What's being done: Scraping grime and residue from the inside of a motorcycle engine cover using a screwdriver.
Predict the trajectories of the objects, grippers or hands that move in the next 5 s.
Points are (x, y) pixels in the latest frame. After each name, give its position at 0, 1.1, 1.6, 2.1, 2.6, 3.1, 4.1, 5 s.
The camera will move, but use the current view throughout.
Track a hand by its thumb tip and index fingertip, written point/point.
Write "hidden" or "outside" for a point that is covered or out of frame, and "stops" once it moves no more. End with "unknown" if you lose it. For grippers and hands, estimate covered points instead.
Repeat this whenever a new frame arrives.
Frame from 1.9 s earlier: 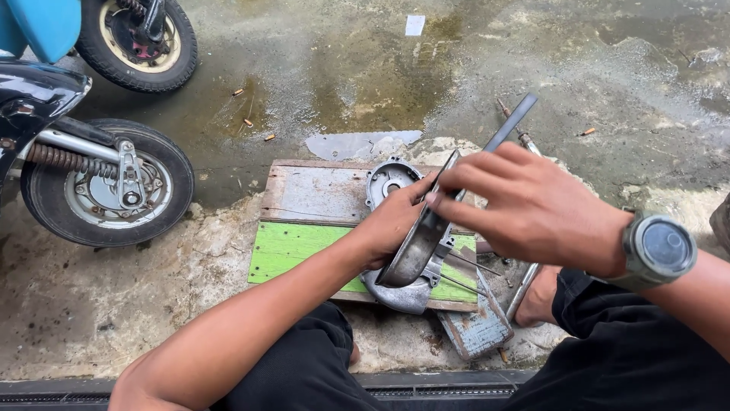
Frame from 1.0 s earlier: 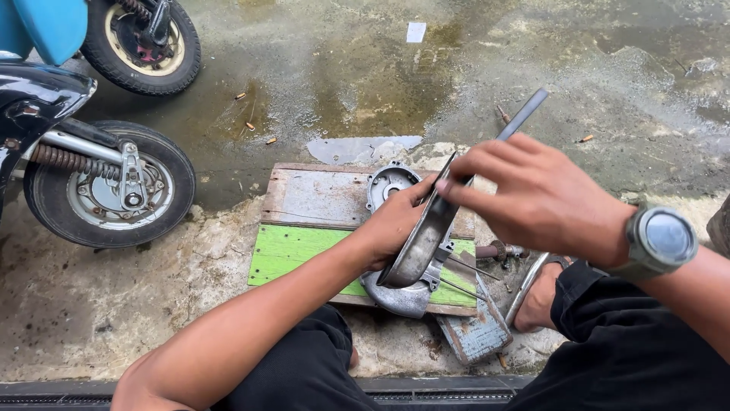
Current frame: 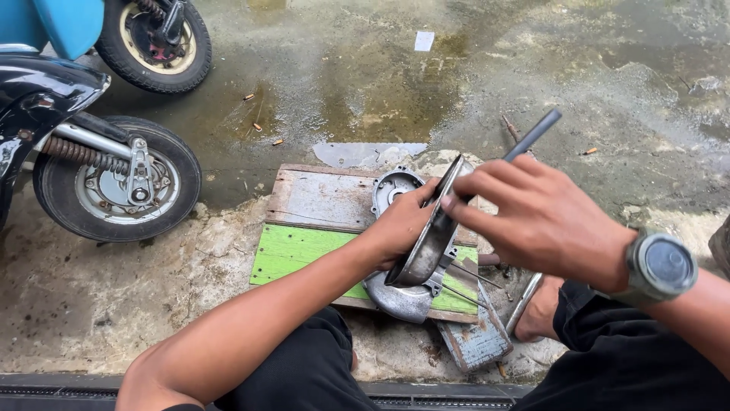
long black scraping tool: (508, 158) (504, 171) (505, 178) (491, 192) (494, 177) (503, 169) (491, 185) (505, 169)
left hand: (457, 195)/(461, 185) (453, 197)/(456, 180) (456, 189)/(464, 188) (438, 157)/(467, 212) (455, 164)/(465, 203) (456, 171)/(467, 172) (458, 167)/(470, 187) (455, 163)/(471, 188)
right hand: (480, 239)/(448, 206) (468, 228)/(448, 219) (468, 235)/(445, 225) (455, 251)/(440, 242) (473, 238)/(438, 228) (468, 226)/(447, 221) (460, 245)/(438, 239) (480, 238)/(450, 213)

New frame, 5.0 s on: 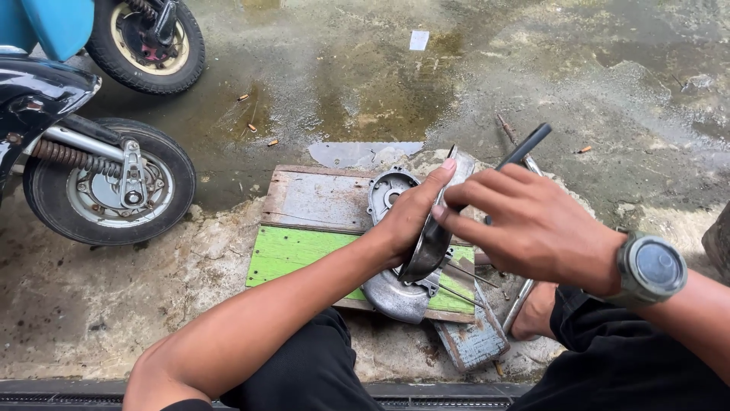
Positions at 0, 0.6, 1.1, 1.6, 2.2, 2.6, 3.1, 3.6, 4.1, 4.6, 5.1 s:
long black scraping tool: (500, 170) (479, 196) (493, 177) (502, 165) (481, 198) (489, 187) (477, 200) (486, 184) (496, 166) (497, 170) (483, 195)
left hand: (450, 164)/(467, 189) (454, 166)/(456, 203) (455, 168)/(469, 190) (450, 166)/(465, 172) (455, 165)/(469, 191) (456, 165)/(466, 180) (454, 163)/(458, 198) (453, 164)/(465, 171) (451, 164)/(461, 164) (453, 164)/(469, 186) (452, 162)/(460, 202)
right hand: (475, 239)/(445, 214) (448, 265)/(430, 252) (469, 238)/(435, 228) (454, 260)/(451, 211) (456, 270)/(431, 254) (457, 248)/(435, 239) (456, 265)/(429, 256) (459, 245)/(431, 237) (458, 246)/(446, 215) (461, 232)/(443, 225) (479, 323)/(434, 248)

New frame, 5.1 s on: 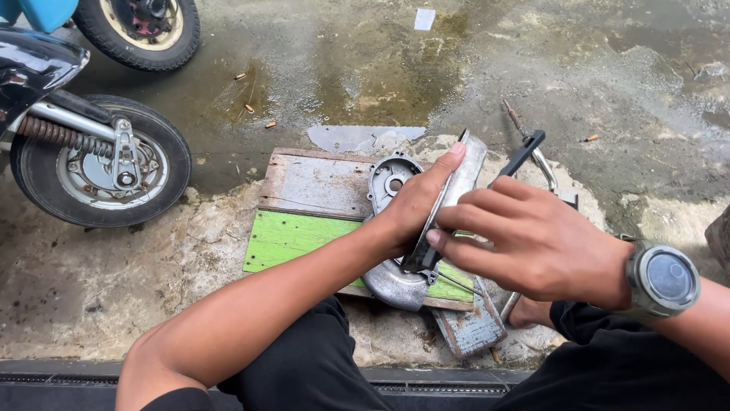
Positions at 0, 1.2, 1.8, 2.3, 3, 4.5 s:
metal engine cover: (449, 201) (447, 201) (446, 205) (444, 206) (452, 202) (441, 222)
long black scraping tool: (494, 184) (501, 178) (513, 161) (515, 156) (505, 187) (501, 157)
left hand: (460, 148)/(466, 190) (462, 152)/(469, 156) (466, 151)/(476, 166) (462, 145)/(482, 170) (463, 147)/(469, 190) (464, 159)/(482, 194)
right hand: (487, 320)/(439, 239) (472, 234)/(440, 225) (468, 234)/(449, 211) (467, 249)/(454, 204) (463, 262)/(443, 252) (472, 226)/(446, 216)

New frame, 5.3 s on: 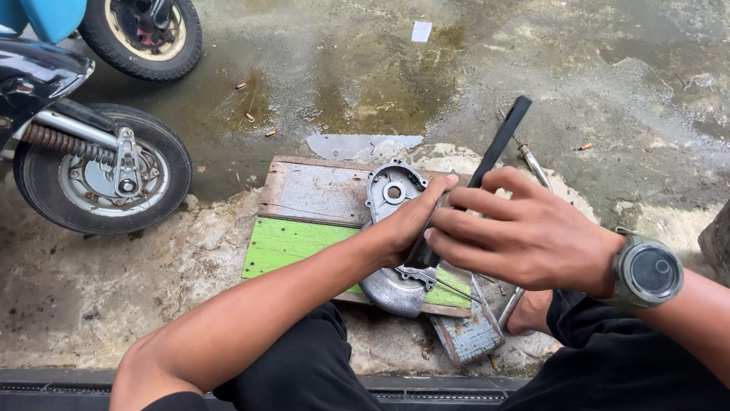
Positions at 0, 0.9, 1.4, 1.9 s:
long black scraping tool: (481, 172) (486, 164) (506, 143) (499, 149)
left hand: (457, 175)/(479, 208) (456, 171)/(478, 200) (461, 174)/(483, 203) (453, 175)/(457, 204)
right hand: (452, 244)/(431, 236) (463, 228)/(438, 224) (479, 198)/(451, 201) (462, 228)/(449, 204)

